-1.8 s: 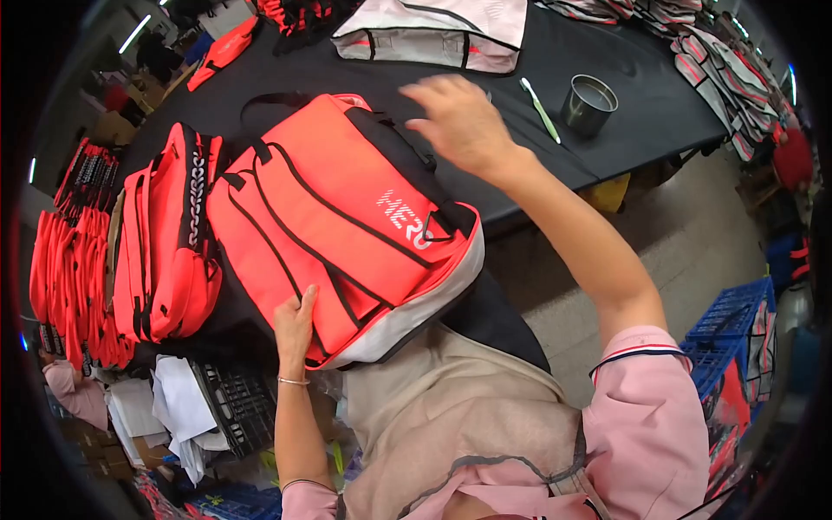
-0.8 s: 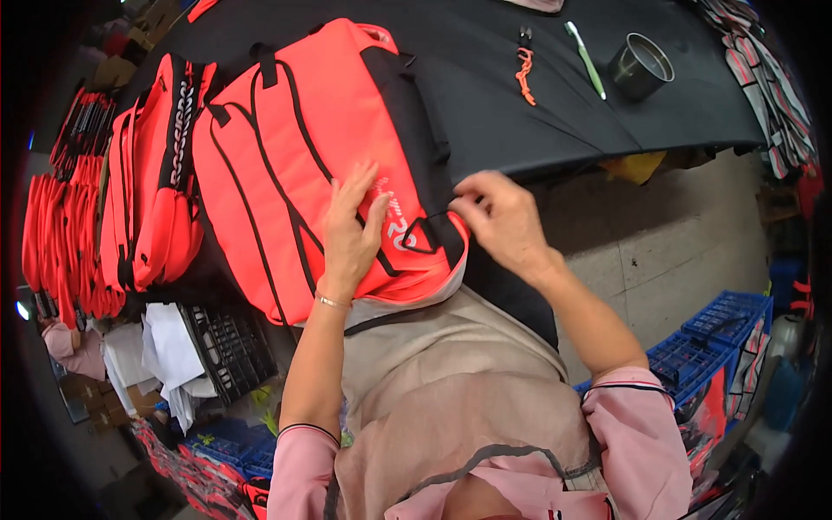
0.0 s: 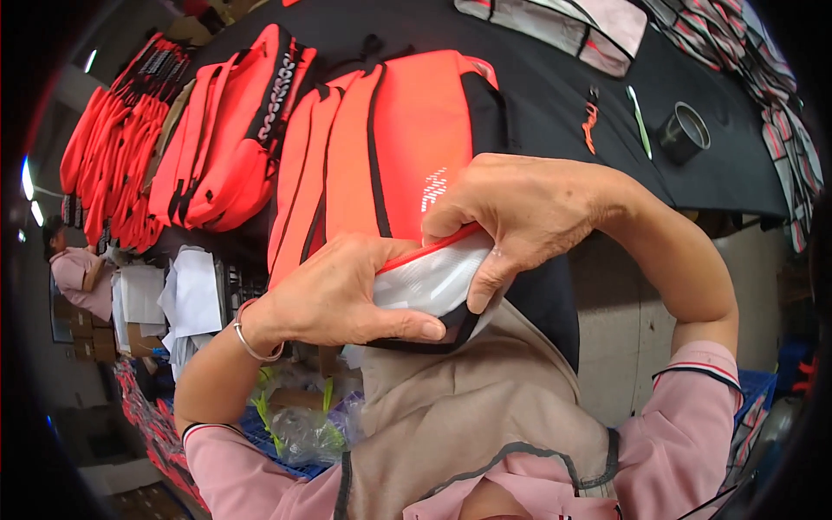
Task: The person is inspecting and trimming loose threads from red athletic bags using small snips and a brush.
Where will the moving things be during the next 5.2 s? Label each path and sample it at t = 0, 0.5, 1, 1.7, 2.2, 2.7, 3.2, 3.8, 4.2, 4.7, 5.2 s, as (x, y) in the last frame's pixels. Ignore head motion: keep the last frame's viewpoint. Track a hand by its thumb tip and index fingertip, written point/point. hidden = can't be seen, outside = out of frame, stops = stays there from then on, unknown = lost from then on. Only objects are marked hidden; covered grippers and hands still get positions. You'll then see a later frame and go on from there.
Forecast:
red Rossignol bag with black trim: (387, 182) (325, 134) (307, 125) (348, 147) (367, 120) (448, 120) (417, 90) (259, 89) (236, 126) (324, 123) (338, 117)
left hand: (437, 332)/(427, 278) (299, 169)/(303, 178) (261, 159)/(258, 165) (368, 201)/(348, 179) (323, 193)/(315, 199) (389, 255)/(380, 230) (333, 192)/(323, 180) (165, 110)/(106, 139) (215, 96)/(145, 72) (284, 159)/(245, 127) (365, 200)/(371, 190)
right hand: (486, 300)/(474, 257) (394, 177)/(393, 152) (366, 105)/(382, 129) (436, 93)/(416, 56) (406, 163)/(365, 123) (429, 231)/(415, 217) (414, 138)/(407, 131) (413, 74)/(407, 11) outside (415, 96)/(420, 95) (419, 83)/(441, 74)

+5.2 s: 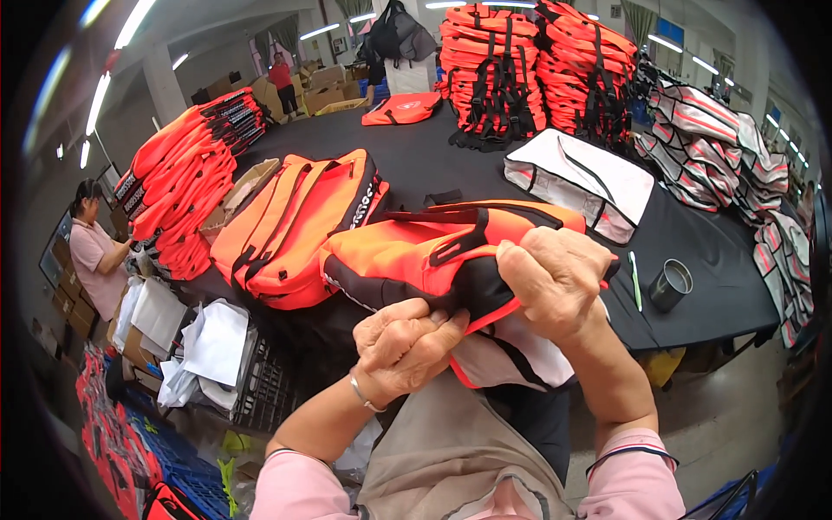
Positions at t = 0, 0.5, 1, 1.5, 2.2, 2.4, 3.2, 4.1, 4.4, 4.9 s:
red Rossignol bag with black trim: (455, 273) (460, 264) (451, 246) (462, 239) (456, 256) (473, 261) (484, 221) (460, 326) (451, 310) (458, 319)
left hand: (447, 323)/(464, 317) (419, 269)/(409, 238) (421, 240)/(410, 198) (415, 233)/(427, 229) (417, 245)/(388, 208) (433, 273)/(412, 238) (295, 49)/outside (422, 231)/(416, 211) (418, 209)/(419, 184) (432, 356)/(450, 344)
right hand: (503, 268)/(517, 268) (506, 266)/(509, 270) (496, 227)/(493, 201) (498, 192)/(506, 203) (514, 247)/(505, 221) (543, 237)/(533, 219) (634, 145)/(629, 144) (452, 227)/(450, 193) (445, 203)/(435, 174) (506, 358)/(492, 346)

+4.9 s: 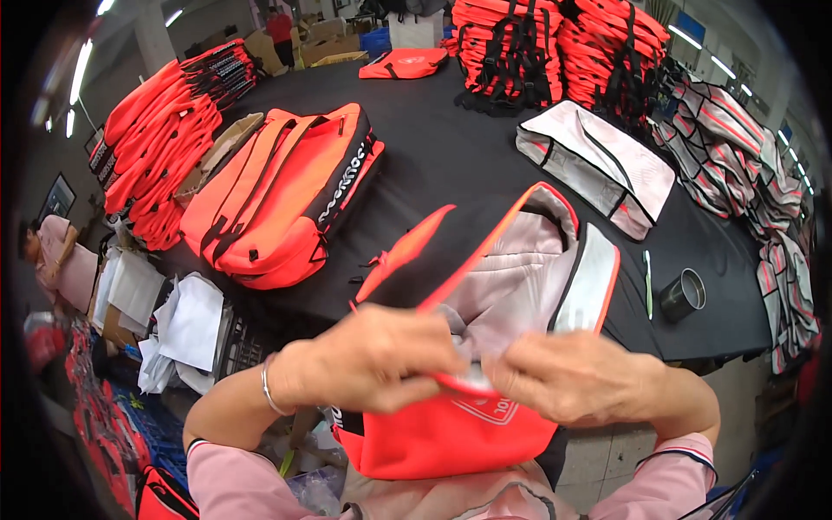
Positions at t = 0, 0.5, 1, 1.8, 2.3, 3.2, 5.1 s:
red Rossignol bag with black trim: (468, 338) (470, 372) (466, 379) (464, 351) (480, 340) (504, 377) (481, 346)
left hand: (433, 382)/(457, 371) (483, 349)/(452, 380) (473, 303)/(484, 332) (404, 340)/(433, 226) (486, 324)/(465, 293) (490, 364)/(494, 337) (483, 207)/(478, 212)
right hand: (521, 389)/(506, 373) (519, 355)/(521, 353) (473, 298)/(494, 312) (543, 243)/(556, 260) (570, 243)/(566, 215) (533, 345)/(537, 323) (512, 276)/(540, 246)

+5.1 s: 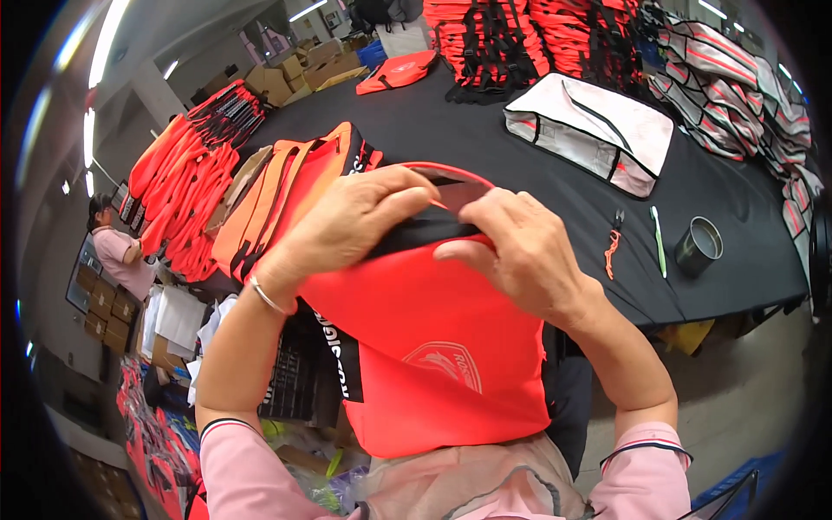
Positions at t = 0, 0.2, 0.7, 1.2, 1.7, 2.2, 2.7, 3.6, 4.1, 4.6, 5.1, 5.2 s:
red Rossignol bag with black trim: (435, 318) (432, 315) (447, 316) (444, 267) (472, 273) (324, 183) (397, 283) (464, 323) (443, 322) stops
thread snips with orange cord: (615, 234) (615, 234) (615, 234) (615, 234) (615, 234) (615, 234) (609, 228) (497, 232) (468, 287) (387, 270) (371, 291) (376, 282)
left hand: (413, 195)/(424, 200) (343, 252)/(334, 253) (318, 235)/(298, 260) (269, 149)/(263, 147) (528, 376)/(556, 336) (211, 145)/(218, 123) (286, 344)/(301, 330) (373, 362)/(374, 349) (397, 324)/(380, 310) (411, 293)/(385, 272) stops
right hand: (447, 250)/(471, 218) (507, 202)/(533, 216) (401, 273)/(437, 247) (487, 104)/(503, 80) (602, 273)/(598, 275) (624, 245)/(623, 240) (606, 232)/(610, 219) (507, 232)/(513, 211) (486, 294)/(490, 279) (408, 273)/(400, 258) (403, 278)/(395, 276) (403, 282)/(401, 279)

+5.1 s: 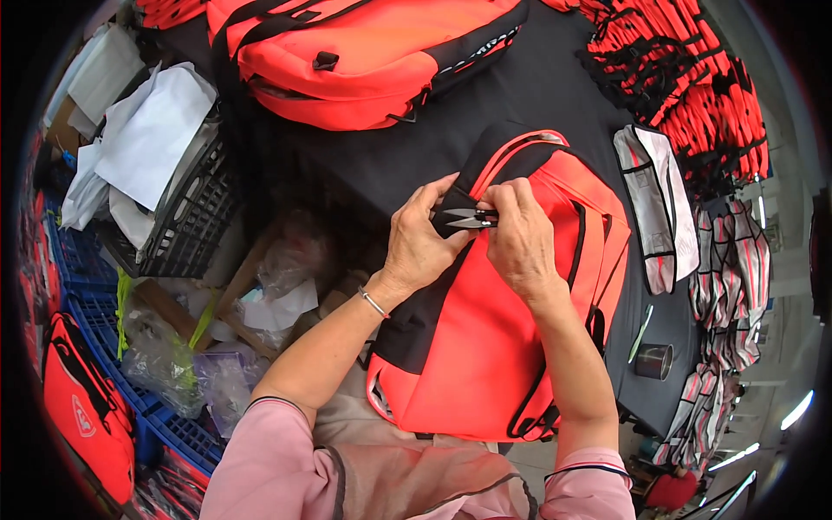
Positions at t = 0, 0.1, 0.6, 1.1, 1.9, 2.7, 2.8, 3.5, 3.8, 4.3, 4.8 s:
thread snips with orange cord: (478, 218) (505, 222) (522, 213) (500, 207) (500, 201) (498, 198) (503, 208) (524, 193) (500, 212) (536, 178) (496, 199)
right hand: (489, 212)/(488, 206) (491, 219)/(495, 217) (513, 228)/(532, 205) (498, 218)/(509, 203) (500, 214)/(513, 197) (505, 208)/(514, 190) (506, 213)/(514, 196) (522, 204)/(539, 185) (498, 224)/(513, 202) (528, 190)/(541, 173) (494, 209)/(508, 195)

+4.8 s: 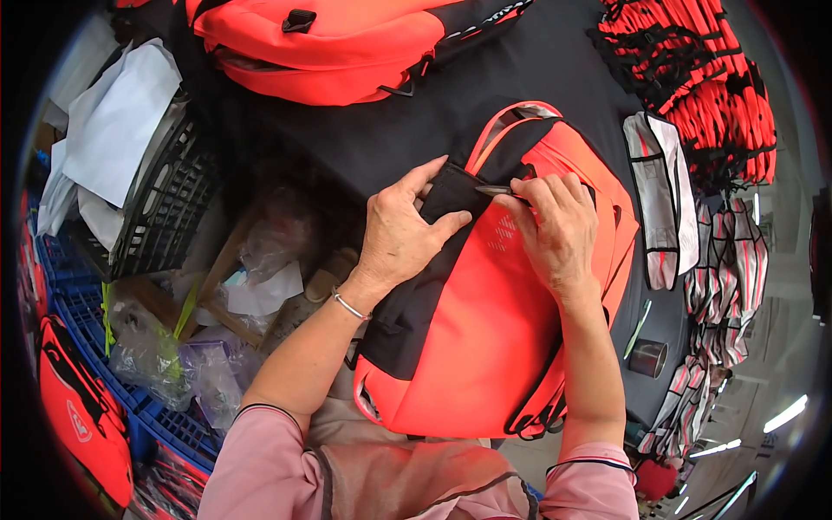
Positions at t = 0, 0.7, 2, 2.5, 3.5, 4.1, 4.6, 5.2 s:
thread snips with orange cord: (507, 192) (481, 207) (491, 183) (522, 195) (511, 194) (513, 184) (515, 178) (507, 178)
left hand: (463, 215)/(444, 162) (462, 217)/(446, 162) (459, 219)/(442, 193) (452, 210)/(442, 193) (446, 200)/(450, 185) (449, 201)/(449, 185) (448, 206)/(448, 188) (441, 200)/(440, 185)
right hand: (501, 199)/(519, 185) (508, 205)/(489, 180) (485, 191)/(509, 189) (514, 200)/(537, 196) (501, 199)/(529, 196) (501, 193)/(530, 192) (507, 183)/(536, 176) (514, 178)/(528, 174)

